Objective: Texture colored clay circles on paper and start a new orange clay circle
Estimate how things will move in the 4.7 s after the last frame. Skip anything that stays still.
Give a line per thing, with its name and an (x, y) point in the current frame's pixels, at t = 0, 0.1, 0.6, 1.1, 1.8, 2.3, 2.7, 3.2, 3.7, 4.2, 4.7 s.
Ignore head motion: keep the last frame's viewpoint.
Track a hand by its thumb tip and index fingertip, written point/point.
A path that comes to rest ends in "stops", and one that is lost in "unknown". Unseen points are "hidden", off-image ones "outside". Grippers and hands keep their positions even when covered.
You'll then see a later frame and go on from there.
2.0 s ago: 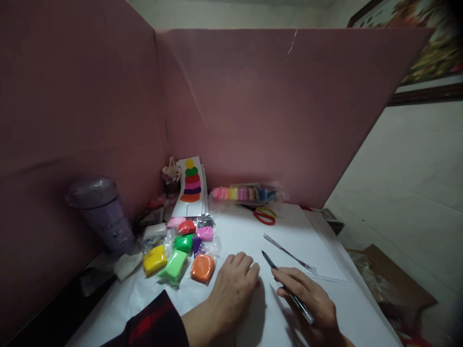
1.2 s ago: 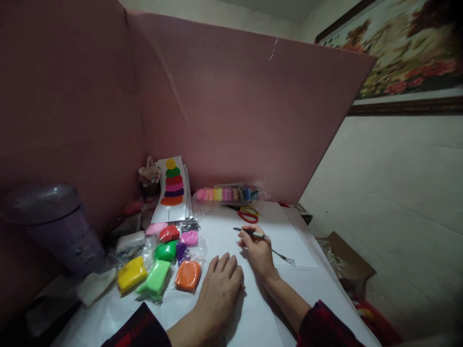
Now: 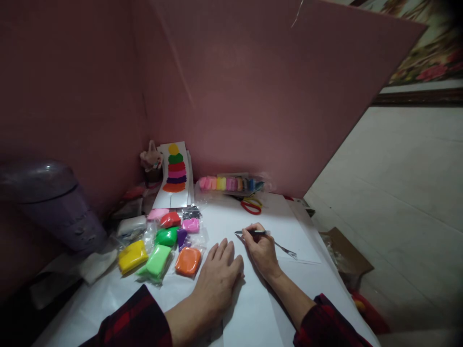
black pen: (253, 233) (253, 233) (253, 233) (254, 235) (260, 254) (267, 274) (276, 299) outside outside outside outside
left hand: (238, 272)/(241, 263) (238, 272)/(241, 263) (238, 272)/(241, 264) (236, 270)/(239, 265) (230, 261)/(237, 259) (228, 261)/(236, 260) (229, 261)/(237, 260) (230, 261)/(238, 262) stops
right hand: (243, 228)/(245, 234) (243, 229)/(245, 234) (243, 229)/(245, 235) (244, 231)/(246, 238) (249, 249)/(253, 257) (255, 269)/(261, 280) (261, 294)/(269, 308) (273, 339)/outside outside outside outside

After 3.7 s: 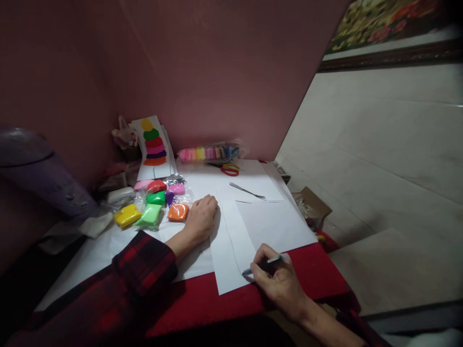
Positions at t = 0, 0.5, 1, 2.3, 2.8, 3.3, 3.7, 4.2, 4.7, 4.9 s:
black pen: (265, 265) (274, 267) (267, 268) (277, 260) (247, 188) (246, 201) (246, 201) (251, 199) (249, 203) (246, 207)
left hand: (214, 208)/(219, 209) (214, 208)/(219, 209) (214, 208)/(220, 209) (213, 209)/(219, 209) (205, 205)/(209, 205) (205, 207)/(210, 210) (205, 205)/(210, 208) (209, 202)/(210, 207) (215, 208)/(217, 213) (214, 209)/(217, 215)
right hand: (251, 264)/(259, 273) (261, 265)/(268, 275) (254, 269)/(260, 278) (259, 258)/(268, 271) (240, 184)/(238, 185) (237, 197)/(233, 196) (237, 197)/(233, 197) (242, 194)/(239, 193) (242, 201)/(238, 202) (239, 207)/(234, 207)

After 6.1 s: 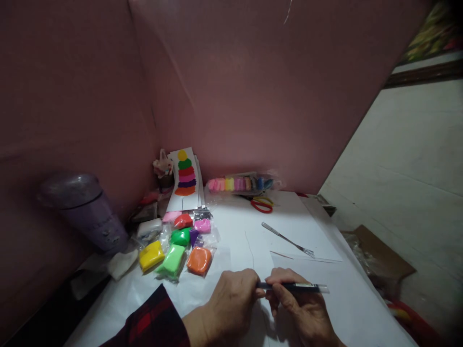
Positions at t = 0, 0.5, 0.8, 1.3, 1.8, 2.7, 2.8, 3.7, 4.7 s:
black pen: (291, 287) (296, 286) (300, 285) (296, 290) (299, 290) (203, 234) (202, 236) (197, 248) (197, 248)
left hand: (261, 290)/(255, 297) (263, 287)/(259, 298) (261, 282)/(256, 291) (268, 296)/(258, 298) (273, 300)/(263, 298) (195, 242)/(195, 249) (194, 241)/(193, 250) (171, 217)/(178, 208) (193, 223)/(192, 219)
right hand: (275, 286)/(267, 288) (283, 283)/(273, 290) (284, 280)/(277, 286) (280, 286)/(271, 290) (279, 287)/(269, 289) (274, 273)/(270, 279) (274, 272)/(269, 281) (273, 275)/(270, 282) (273, 276)/(270, 286)

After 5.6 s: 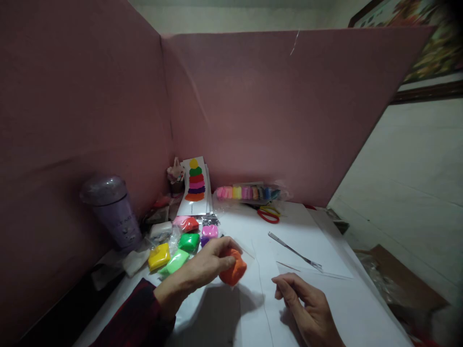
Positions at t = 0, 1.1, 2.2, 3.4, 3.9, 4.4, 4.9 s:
orange clay packet: (232, 267) (252, 294) (271, 274) (268, 277) (265, 269) (264, 274) (261, 273)
left hand: (237, 262)/(240, 258) (267, 289)/(262, 285) (280, 304)/(267, 317) (271, 299)/(264, 311) (271, 295)/(263, 310) (257, 301)/(262, 311) (258, 304)/(264, 306)
right hand: (279, 281)/(275, 291) (273, 285)/(269, 303) (277, 307)/(272, 321) (278, 306)/(278, 317) (275, 298)/(272, 308) (276, 302)/(276, 319) (276, 304)/(278, 325)

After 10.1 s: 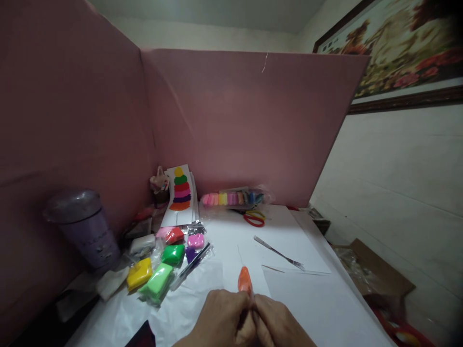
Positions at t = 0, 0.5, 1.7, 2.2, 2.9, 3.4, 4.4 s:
right hand: (254, 312)/(248, 321) (254, 314)/(254, 325) (256, 309)/(255, 326) (254, 308)/(256, 328) (256, 315)/(252, 327) (257, 311)/(254, 326) (254, 314)/(257, 335)

